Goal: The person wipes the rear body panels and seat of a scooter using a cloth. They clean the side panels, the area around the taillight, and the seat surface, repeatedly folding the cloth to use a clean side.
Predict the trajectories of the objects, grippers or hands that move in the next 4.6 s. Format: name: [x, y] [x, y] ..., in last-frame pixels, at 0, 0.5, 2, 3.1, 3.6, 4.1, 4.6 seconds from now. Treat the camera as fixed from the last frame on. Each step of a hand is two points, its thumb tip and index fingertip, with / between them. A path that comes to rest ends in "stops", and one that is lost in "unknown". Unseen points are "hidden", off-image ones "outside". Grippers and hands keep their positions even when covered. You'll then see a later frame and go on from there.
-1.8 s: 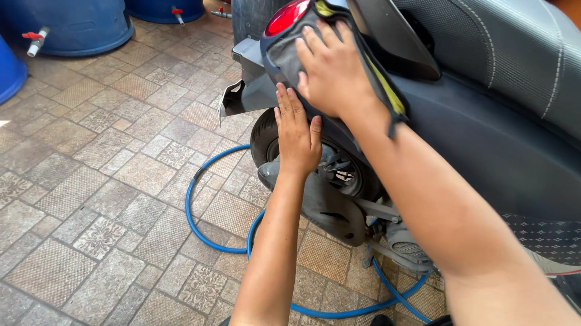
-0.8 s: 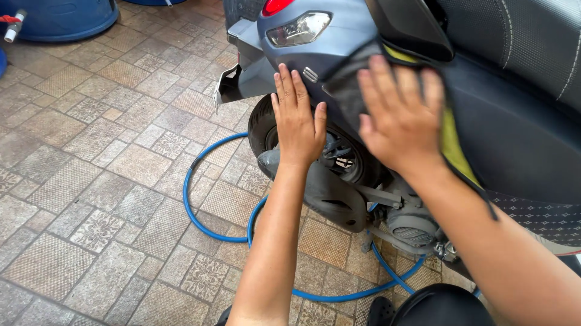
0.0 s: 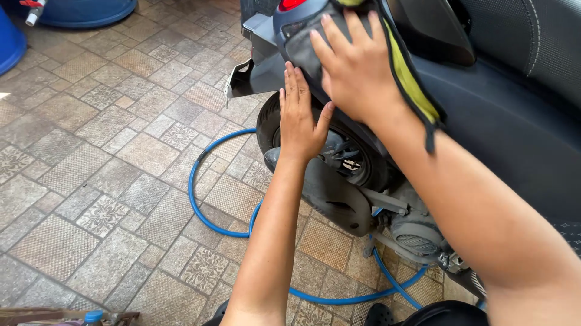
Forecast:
grey and yellow microfiber cloth: [359, 62] [350, 75] [345, 66] [395, 117] [371, 66] [429, 107] [483, 131]
left hand: [333, 103]/[299, 70] [312, 100]/[302, 71] [303, 108]/[294, 70] [305, 98]/[293, 56] [318, 93]/[300, 54] [328, 99]/[320, 52] [324, 102]/[322, 54]
right hand: [325, 63]/[315, 30] [321, 82]/[306, 52] [315, 72]/[303, 38] [362, 114]/[350, 82] [334, 73]/[332, 26] [390, 99]/[400, 55] [428, 109]/[465, 63]

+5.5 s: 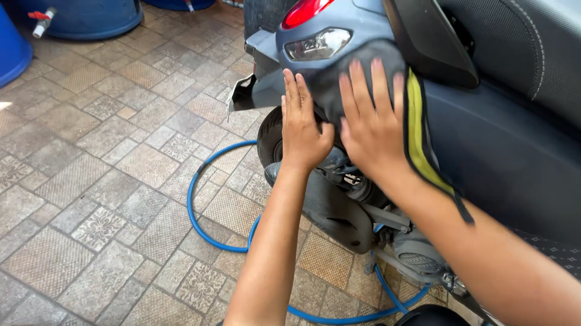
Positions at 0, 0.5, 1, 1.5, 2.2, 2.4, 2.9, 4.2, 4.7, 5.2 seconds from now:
grey and yellow microfiber cloth: [377, 109] [358, 57] [405, 149] [410, 164] [528, 179] [550, 199] [573, 201] outside outside [567, 241]
left hand: [325, 117]/[298, 73] [323, 124]/[301, 72] [322, 115]/[305, 75] [395, 154]/[381, 120] [535, 170]/[555, 123] [552, 192]/[577, 143] [565, 193]/outside [567, 207]/outside [576, 214]/outside [566, 211]/outside
right hand: [344, 112]/[341, 70] [315, 50]/[324, 5] [370, 151]/[364, 116] [435, 196]/[419, 172] outside outside outside outside outside [544, 254]/[554, 245]

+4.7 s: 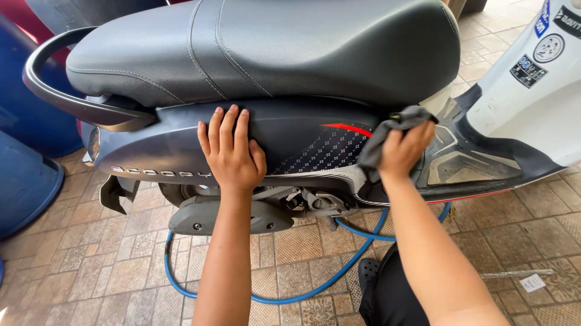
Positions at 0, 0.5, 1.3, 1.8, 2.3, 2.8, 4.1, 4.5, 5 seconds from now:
grey and yellow microfiber cloth: [392, 138] [294, 148] [232, 263] [216, 249] [231, 260] [227, 251] [224, 256] [218, 255] [228, 257]
left hand: [251, 140]/[247, 108] [253, 140]/[250, 112] [195, 255]/[195, 247] [175, 268]/[171, 266] [219, 248]/[217, 242] [224, 249]/[223, 242] [213, 245]/[207, 240] [214, 249]/[212, 241] [225, 248]/[221, 243]
right hand: [393, 127]/[415, 112] [293, 164]/[285, 157] [237, 244]/[233, 235] [237, 210]/[240, 206] [229, 237]/[229, 234] [232, 237]/[225, 232] [232, 235]/[226, 226] [221, 243]/[216, 243] [216, 239]/[216, 236]

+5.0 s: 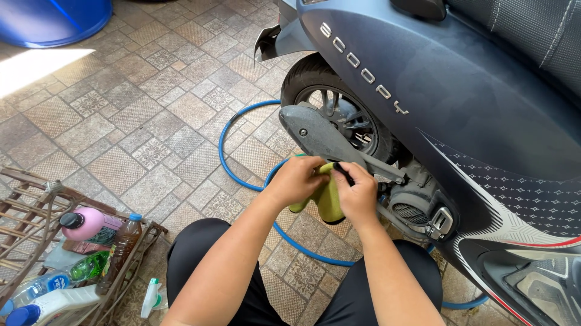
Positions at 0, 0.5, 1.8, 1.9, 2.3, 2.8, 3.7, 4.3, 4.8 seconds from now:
grey and yellow microfiber cloth: [322, 190] [345, 170] [324, 173] [326, 173] [323, 183] [312, 187] [319, 182] [368, 164] [423, 87]
left hand: [322, 180]/[321, 172] [293, 164]/[300, 155] [294, 162]/[288, 144] [285, 154]/[280, 147] [305, 168]/[309, 162] [319, 179]/[320, 173] [307, 180]/[302, 172] [340, 155]/[338, 137] [355, 77]/[339, 36]
right hand: [332, 168]/[333, 166] [385, 159]/[387, 159] [362, 163]/[360, 159] [373, 164]/[370, 161] [343, 167]/[345, 163] [330, 175]/[327, 168] [336, 176]/[333, 165] [398, 168]/[412, 155] [391, 104]/[403, 64]

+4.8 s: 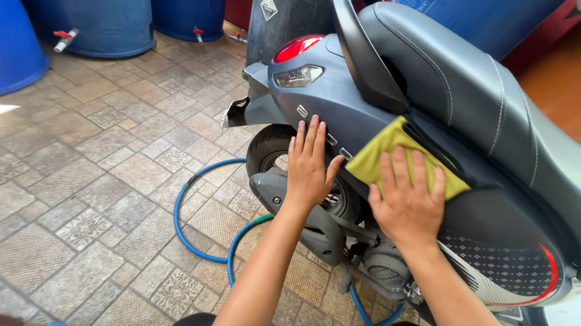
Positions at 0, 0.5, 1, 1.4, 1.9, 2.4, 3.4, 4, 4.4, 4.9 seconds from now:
grey and yellow microfiber cloth: [404, 168] [409, 178] [371, 141] [358, 116] [360, 127] [352, 129] [391, 139] [451, 162] [474, 191] [471, 194]
left hand: [341, 156]/[324, 122] [337, 153]/[313, 117] [327, 151]/[304, 116] [328, 150]/[307, 116] [324, 150]/[304, 115] [323, 153]/[297, 113] [348, 155]/[322, 114] [356, 164]/[340, 121] [388, 189]/[405, 137] [387, 187]/[401, 131]
right hand: [376, 180]/[384, 149] [381, 193]/[391, 161] [350, 161]/[352, 127] [337, 137]/[339, 103] [340, 145]/[342, 114] [334, 145]/[329, 114] [367, 152]/[391, 122] [421, 168]/[455, 138] [445, 195]/[477, 168] [437, 209]/[467, 176]

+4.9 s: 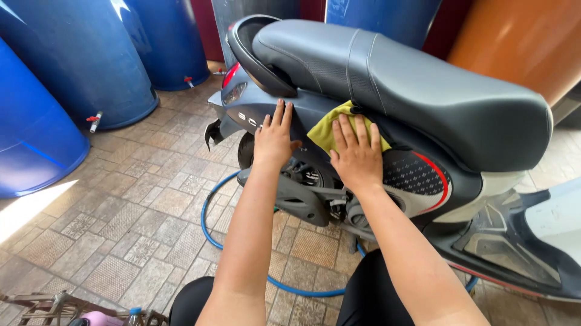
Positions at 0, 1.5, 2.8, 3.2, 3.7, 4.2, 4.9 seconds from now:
grey and yellow microfiber cloth: [347, 130] [400, 147] [422, 160] [392, 154] [354, 137] [347, 158] [346, 142]
left hand: [299, 145]/[290, 103] [374, 154]/[380, 125] [377, 158]/[379, 125] [336, 135]/[324, 100] [323, 130]/[316, 97] [322, 127]/[317, 95] [314, 122]/[317, 94]
right hand: [332, 149]/[334, 119] [379, 155]/[399, 132] [394, 167]/[416, 146] [366, 163]/[377, 140] [331, 147]/[335, 123] [330, 165]/[333, 144] [325, 150]/[332, 126]

